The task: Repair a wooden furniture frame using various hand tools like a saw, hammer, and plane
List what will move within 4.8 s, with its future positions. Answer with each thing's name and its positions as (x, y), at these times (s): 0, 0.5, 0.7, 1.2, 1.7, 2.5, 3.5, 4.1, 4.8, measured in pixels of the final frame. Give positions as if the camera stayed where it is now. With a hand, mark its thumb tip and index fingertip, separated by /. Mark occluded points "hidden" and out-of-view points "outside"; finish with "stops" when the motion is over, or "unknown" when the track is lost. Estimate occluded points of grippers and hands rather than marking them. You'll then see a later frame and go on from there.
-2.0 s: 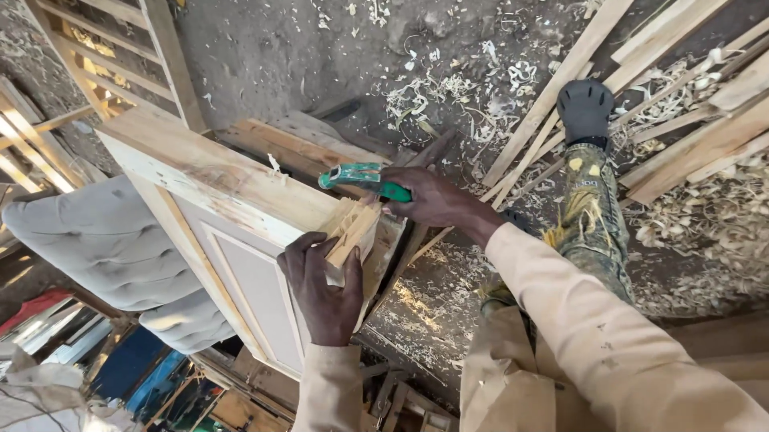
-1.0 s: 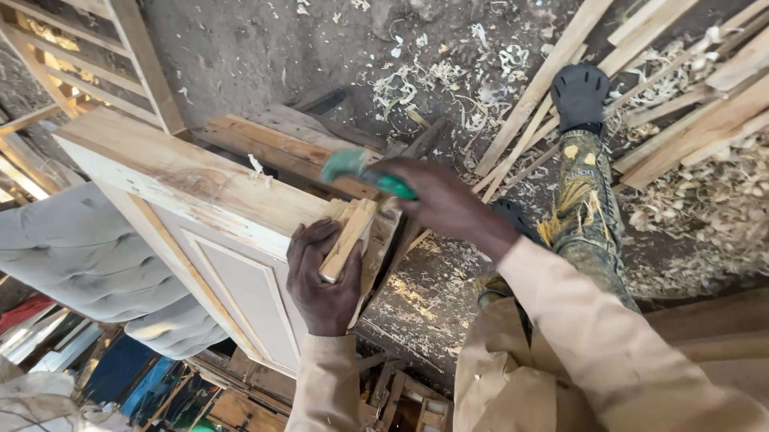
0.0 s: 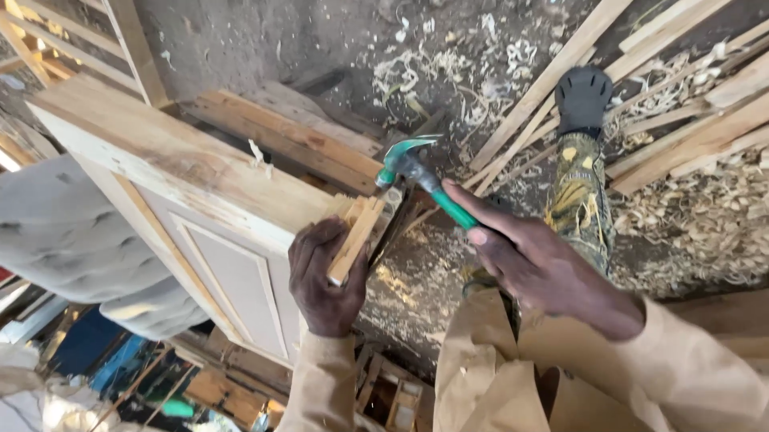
green claw hammer: (447, 204) (440, 212) (439, 212) (427, 221) (500, 171) (436, 210) (419, 253) (403, 275) (390, 291)
left hand: (367, 240)/(351, 230) (363, 245)/(348, 232) (363, 246)/(348, 230) (368, 241)/(347, 236) (369, 247)/(347, 239) (362, 251)/(339, 248) (338, 271)/(318, 269) (329, 280)/(316, 273) (326, 285)/(316, 284)
right hand: (476, 240)/(452, 183) (471, 244)/(448, 192) (463, 246)/(444, 201) (474, 237)/(448, 223) (513, 225)/(487, 220) (456, 242)/(461, 176) (451, 284)/(428, 227) (426, 321)/(413, 252) (421, 333)/(407, 270)

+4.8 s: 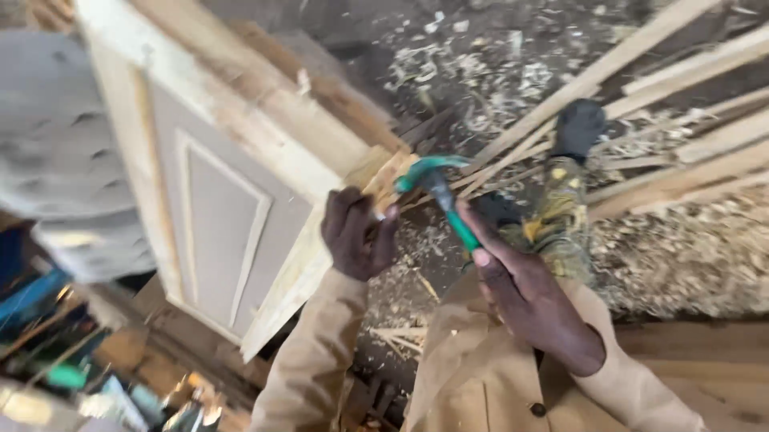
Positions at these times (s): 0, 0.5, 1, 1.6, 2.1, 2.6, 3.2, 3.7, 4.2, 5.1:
green claw hammer: (457, 222) (448, 222) (474, 206) (457, 250) (444, 247) (453, 247) (448, 187) (431, 155) (443, 175) (456, 281)
left hand: (392, 208)/(375, 209) (401, 213)/(373, 200) (384, 237)/(370, 208) (312, 179)/(338, 181) (331, 205)/(339, 187) (281, 196)/(322, 181) (276, 223)/(288, 191) (269, 215)/(290, 182) (302, 181)/(304, 169) (350, 219)/(346, 205)
right hand: (485, 262)/(474, 208) (473, 263)/(457, 209) (484, 258)/(473, 211) (468, 303)/(448, 244) (424, 314)/(429, 239) (425, 317)/(426, 248) (406, 239)/(373, 179) (374, 183)/(357, 151) (420, 179)/(434, 195) (476, 360)/(471, 307)

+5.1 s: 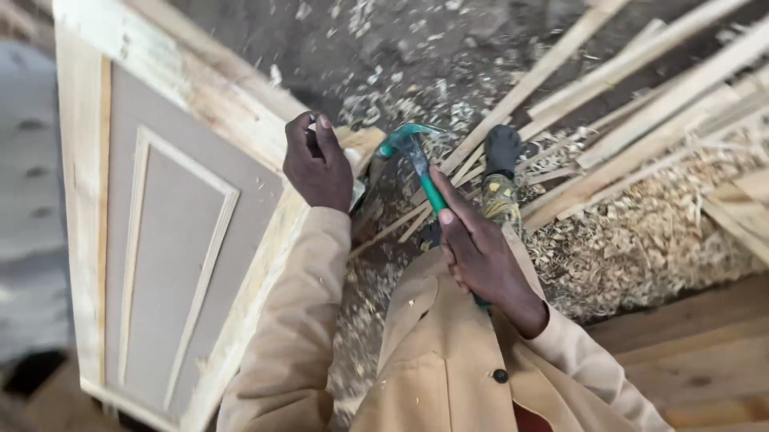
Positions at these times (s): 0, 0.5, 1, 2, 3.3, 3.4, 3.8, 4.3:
green claw hammer: (430, 190) outside outside outside stops
left hand: (333, 121)/(327, 119) (485, 353)/(498, 350) (481, 412)/(473, 396) outside outside outside outside outside
right hand: (461, 223)/(449, 178) outside outside outside outside outside outside outside

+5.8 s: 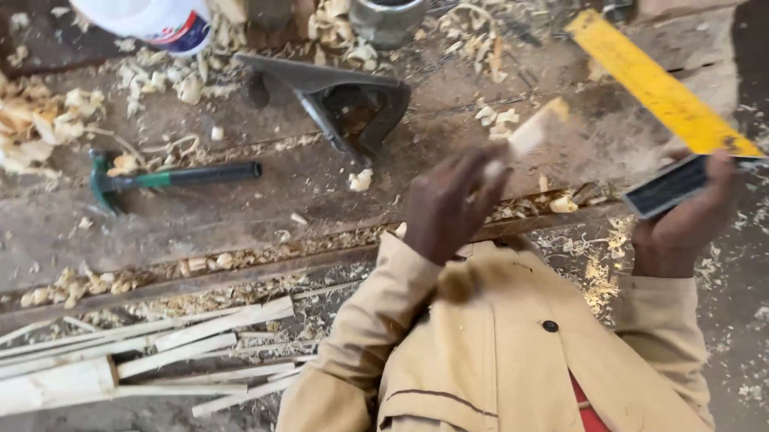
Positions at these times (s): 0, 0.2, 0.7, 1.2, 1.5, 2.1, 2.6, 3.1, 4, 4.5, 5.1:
pale wooden strip: (519, 142) (490, 145) (470, 157) (468, 164) (465, 164) (469, 160) (461, 172) (463, 171) (460, 176) (455, 170) (441, 190)
yellow try square: (673, 102) (646, 116) (506, 112) (501, 120) (499, 119) (520, 107) (504, 113) (516, 127) (526, 129) (549, 95) outside
short red pencil: hidden hidden hidden (563, 154) (539, 149) (581, 166) (588, 175) (595, 182) (539, 163) (571, 161) hidden
left hand: (503, 170)/(501, 154) (483, 154)/(486, 149) (523, 164)/(514, 126) (506, 185)/(510, 161) (509, 185)/(509, 161) (514, 177)/(505, 133) (483, 174)/(489, 152) (501, 184)/(502, 168) (504, 172)/(504, 165) (501, 169)/(506, 155) (465, 193)/(465, 171)
right hand: (708, 155)/(713, 132) (678, 172)/(666, 157) (532, 165)/(525, 159) (565, 163)/(554, 145) (533, 147)/(532, 141) (541, 164)/(556, 155) (523, 195)/(511, 179) (585, 174)/(590, 171) (542, 167)/(534, 158) (509, 197)/(527, 162) (482, 63)/(475, 14)

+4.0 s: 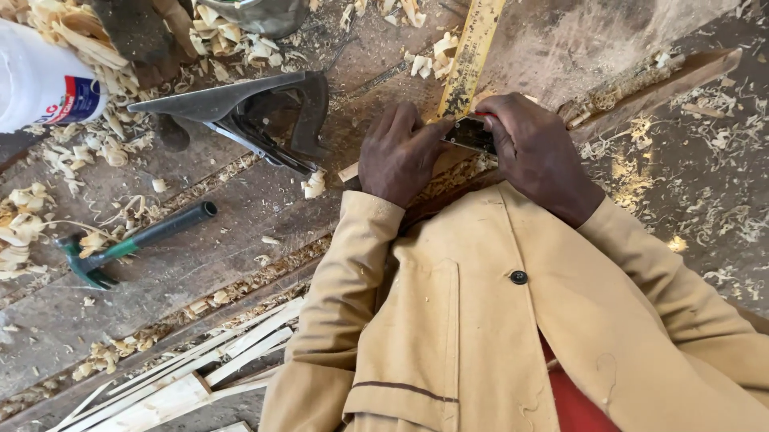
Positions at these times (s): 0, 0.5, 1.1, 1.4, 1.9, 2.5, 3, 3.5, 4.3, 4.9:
pale wooden strip: (418, 139) (403, 137) (403, 162) (465, 129) outside outside hidden hidden hidden outside
yellow try square: (469, 66) (481, 18) outside outside stops
short red pencil: (481, 113) (517, 97) hidden hidden hidden hidden hidden hidden hidden hidden
left hand: (447, 134)/(446, 124) (441, 132)/(442, 115) (416, 166)/(406, 145) (476, 133)/(471, 124) outside outside outside outside unknown
right hand: (484, 117)/(474, 108) (462, 159)/(471, 113) (384, 14)/outside outside outside outside (714, 105)/(714, 79) (714, 110)/(726, 80) outside (744, 70)/(726, 60)

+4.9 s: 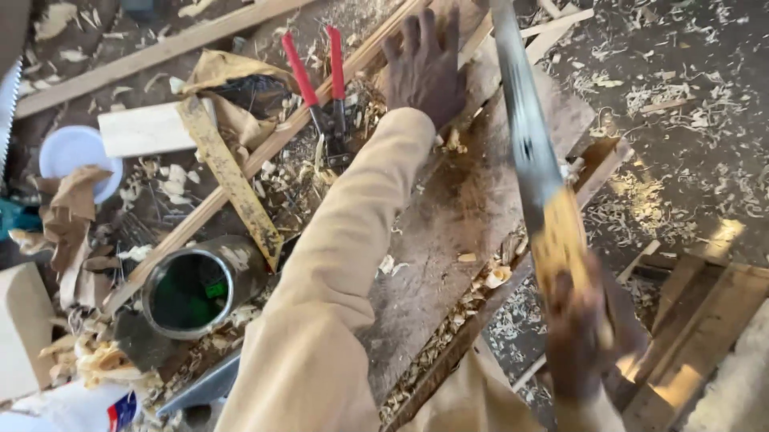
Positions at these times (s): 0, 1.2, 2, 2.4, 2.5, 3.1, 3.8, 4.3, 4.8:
pale wooden strip: (475, 42) (473, 44) (471, 48) (478, 55) (469, 46) (470, 56) (413, 95) (413, 99) (409, 84)
hand saw with yellow wooden handle: (531, 150) (533, 81) (525, 165) (523, 68) (518, 94) (533, 71) (452, 161) (430, 157) (429, 178)
left hand: (460, 70)/(449, 10) (467, 70)/(453, 19) (461, 72)/(451, 13) (462, 77)/(454, 18) (463, 76)/(453, 18) (468, 87)/(443, 33) (410, 124)/(396, 125) (403, 128)/(410, 113) (401, 132)/(412, 105)
right hand: (584, 279)/(573, 259) (545, 177)/(550, 163) (546, 285)/(561, 266) (559, 147)/(548, 123) (557, 194)/(555, 172) (560, 189)/(561, 160) (496, 261)/(488, 229) (484, 222)/(474, 185) (488, 266)/(482, 250)

